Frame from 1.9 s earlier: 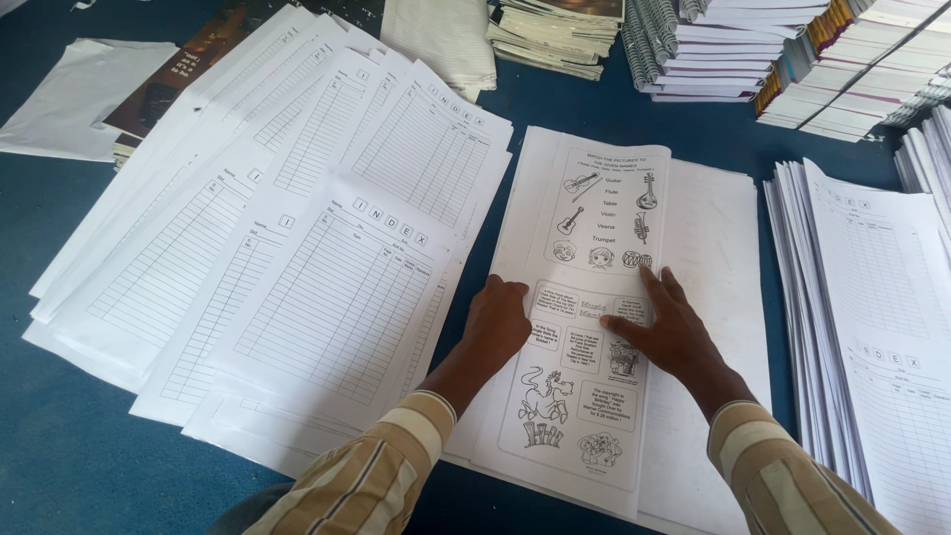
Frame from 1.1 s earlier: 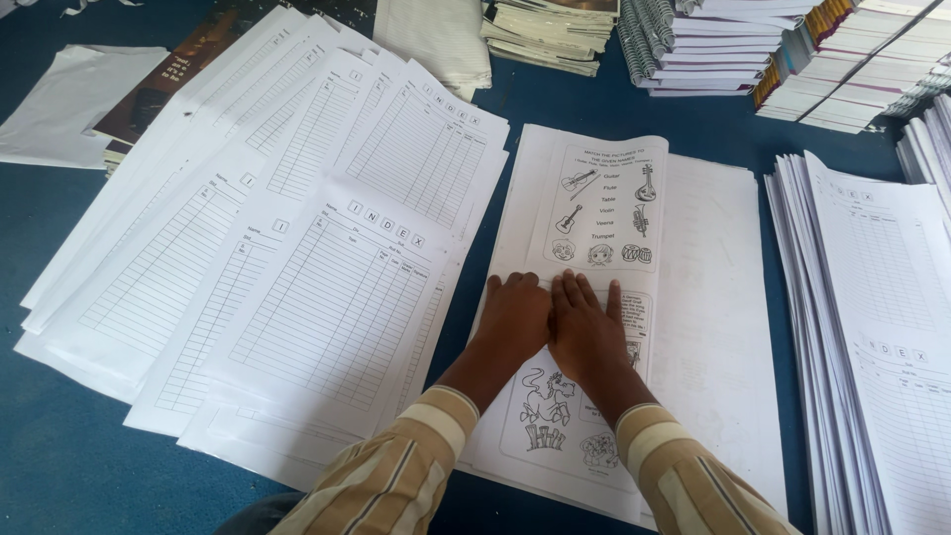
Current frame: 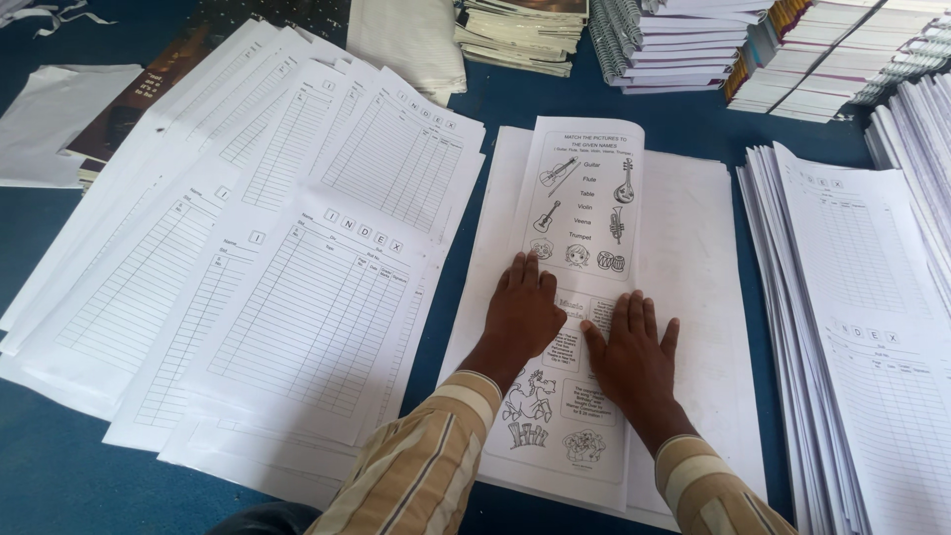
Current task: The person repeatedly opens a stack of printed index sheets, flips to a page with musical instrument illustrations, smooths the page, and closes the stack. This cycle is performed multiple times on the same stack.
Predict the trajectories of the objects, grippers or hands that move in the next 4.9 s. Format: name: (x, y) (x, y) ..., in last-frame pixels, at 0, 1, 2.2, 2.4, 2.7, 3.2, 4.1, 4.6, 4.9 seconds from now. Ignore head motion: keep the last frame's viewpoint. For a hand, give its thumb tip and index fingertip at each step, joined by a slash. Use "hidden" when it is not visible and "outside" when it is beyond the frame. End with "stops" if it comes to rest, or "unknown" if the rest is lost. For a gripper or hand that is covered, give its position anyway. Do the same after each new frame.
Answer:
index sheet with instrument illustrations: (574, 290) (569, 292) (574, 296) (574, 295) (575, 298) (574, 304) (571, 310) (569, 305) (565, 300)
left hand: (556, 306)/(541, 272) (555, 313)/(538, 274) (556, 323)/(538, 281) (556, 325)/(539, 283) (556, 328)/(538, 286) (556, 334)/(538, 293) (551, 338)/(534, 297) (550, 333)/(533, 292) (549, 328)/(533, 288)
right hand: (587, 325)/(627, 296) (594, 301)/(639, 266) (594, 255)/(643, 219) (596, 250)/(644, 213) (596, 238)/(644, 204) (595, 221)/(644, 187) (592, 199)/(640, 166) (597, 213)/(640, 182) (596, 230)/(639, 198)

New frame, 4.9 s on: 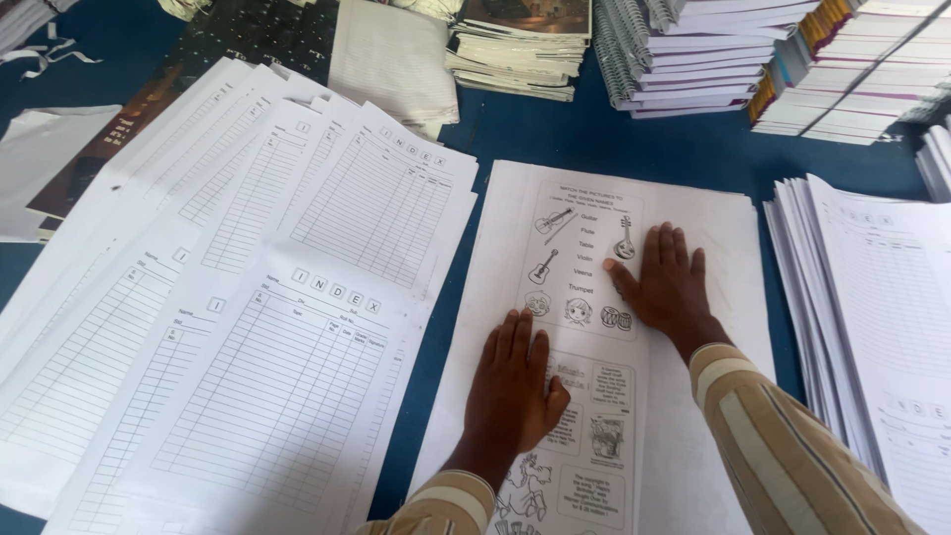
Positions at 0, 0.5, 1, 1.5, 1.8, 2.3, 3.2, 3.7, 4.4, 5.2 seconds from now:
index sheet with instrument illustrations: (574, 342) (572, 334) (570, 329) stops
left hand: (554, 379)/(536, 332) (550, 372)/(535, 326) (550, 366)/(533, 322) (551, 361)/(533, 315) (550, 357)/(532, 312) (552, 355)/(534, 311) stops
right hand: (607, 263)/(655, 225) (603, 292)/(652, 253) (598, 318)/(648, 277) (593, 344)/(644, 299) (588, 369)/(641, 319) (585, 391)/(637, 336) (574, 454)/(622, 378) outside/(590, 428) outside/(549, 468) (618, 358)/(654, 346)

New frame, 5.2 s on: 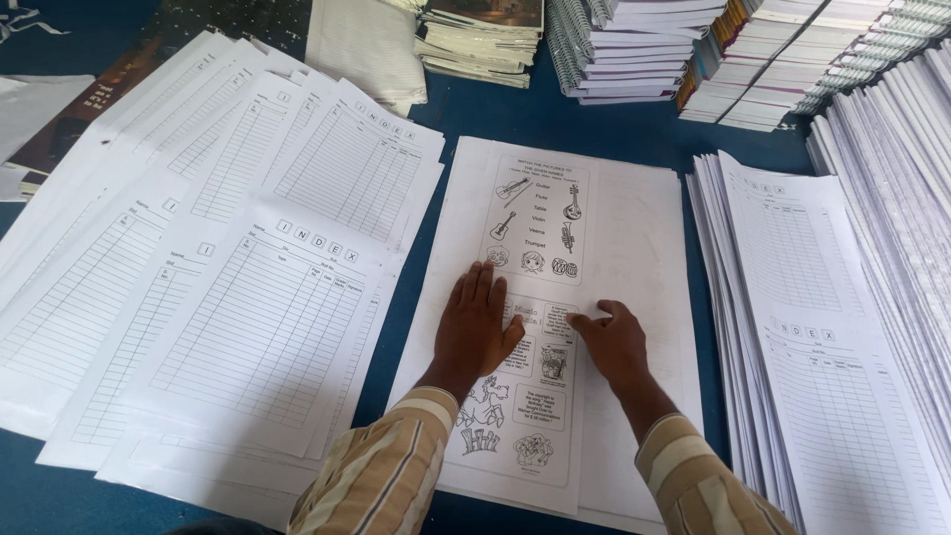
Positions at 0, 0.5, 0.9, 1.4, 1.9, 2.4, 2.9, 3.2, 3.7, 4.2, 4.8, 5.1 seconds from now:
index sheet with instrument illustrations: (529, 288) (529, 288) (527, 287) (526, 287) (527, 287) (540, 284) (455, 245) (416, 256) (369, 249) (335, 248) (342, 261) (336, 253)
left hand: (519, 316)/(496, 275) (520, 322)/(514, 290) (540, 328)/(539, 313) (593, 338)/(553, 326) (568, 325)/(556, 321) (555, 285)/(547, 294) (432, 221)/(427, 239) (361, 235)/(356, 245) (309, 252)/(297, 251) (266, 259)/(250, 251) (306, 284)/(296, 273) (446, 339)/(432, 304)
right hand: (570, 317)/(601, 308) (577, 308)/(587, 314) (583, 302)/(581, 313) (624, 294)/(590, 305) (620, 294)/(587, 306) (619, 292)/(588, 307) (618, 293)/(589, 309) (618, 292)/(590, 310) (619, 292)/(591, 313) (608, 303)/(586, 323) (600, 317)/(582, 336) (585, 323)/(575, 329)

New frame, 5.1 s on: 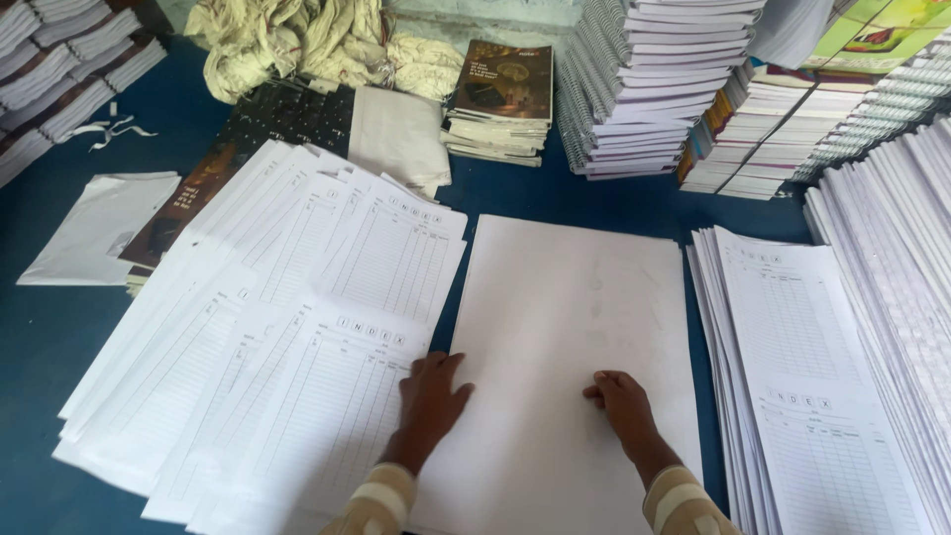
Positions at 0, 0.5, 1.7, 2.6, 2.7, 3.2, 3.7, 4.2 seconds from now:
left hand: (469, 387)/(456, 354) (479, 394)/(462, 351) (479, 394)/(463, 351) (500, 398)/(466, 351) (496, 391)/(467, 350) (491, 386)/(501, 358) (530, 379)/(509, 379) (532, 365)/(493, 390)
right hand: (598, 372)/(590, 377) (623, 398)/(636, 384) (676, 400)/(682, 411) (700, 403)/(711, 410) (701, 402)/(711, 409) (667, 382)/(680, 404) (590, 378)/(597, 395) (551, 374)/(561, 393)

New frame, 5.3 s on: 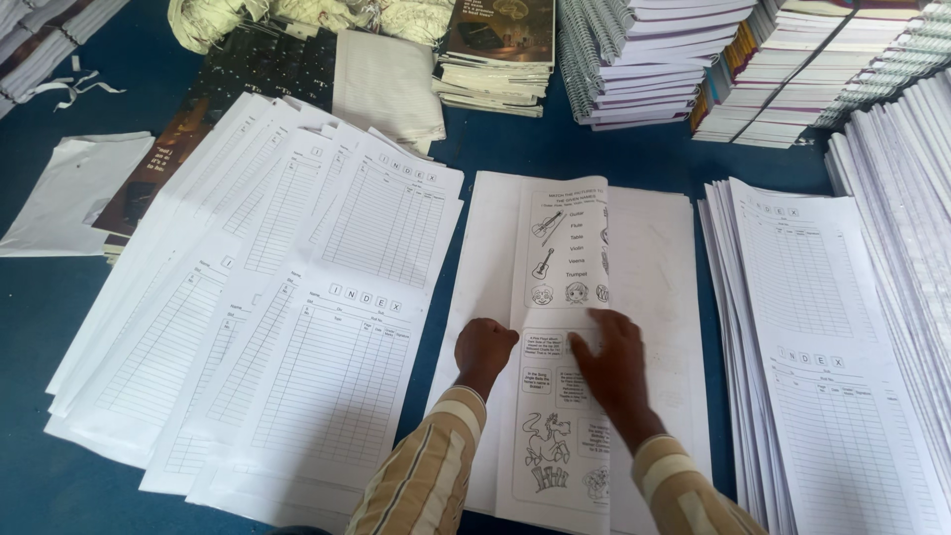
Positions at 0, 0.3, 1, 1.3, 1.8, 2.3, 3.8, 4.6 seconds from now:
index sheet with instrument illustrations: (562, 321) (558, 319) (543, 313) (543, 312) (537, 310) stops
left hand: (517, 335)/(511, 344) (516, 335)/(507, 340) (485, 320)/(472, 319) (478, 316)/(473, 313) (472, 313)/(471, 314) (469, 315)/(469, 313) (497, 334)/(499, 309) (510, 334)/(509, 300)
right hand: (572, 338)/(591, 312) (583, 350)/(626, 319) (584, 349)/(623, 319) (585, 348)/(625, 316) (589, 348)/(626, 318) (589, 348)/(627, 318) (513, 338)/(502, 307) (546, 359)/(581, 323)

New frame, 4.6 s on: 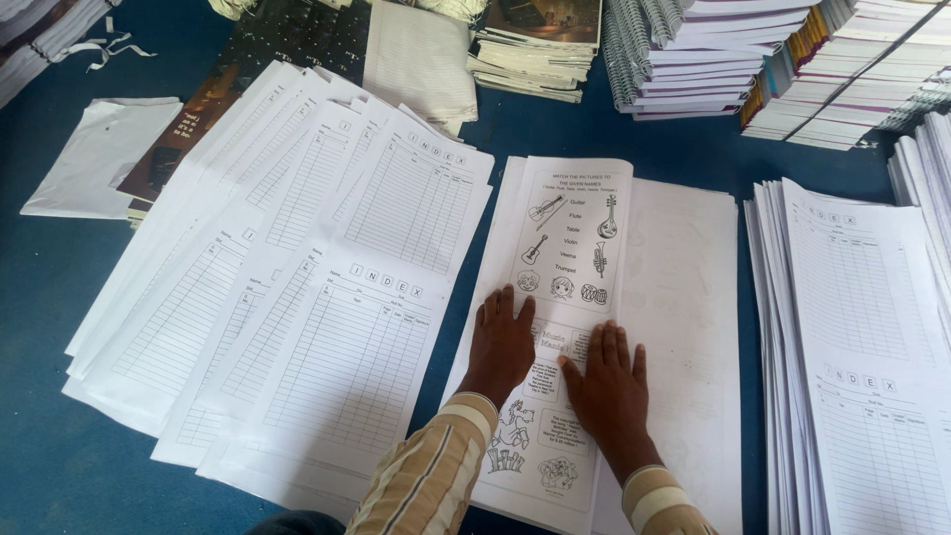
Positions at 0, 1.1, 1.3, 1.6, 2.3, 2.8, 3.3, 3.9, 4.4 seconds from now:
right hand: (564, 358)/(603, 323) (576, 347)/(628, 309) (573, 343)/(630, 304) (576, 333)/(631, 292) (576, 300)/(633, 262) (576, 278)/(631, 241) (578, 260)/(633, 224) (579, 243)/(634, 208) (581, 232)/(635, 196)

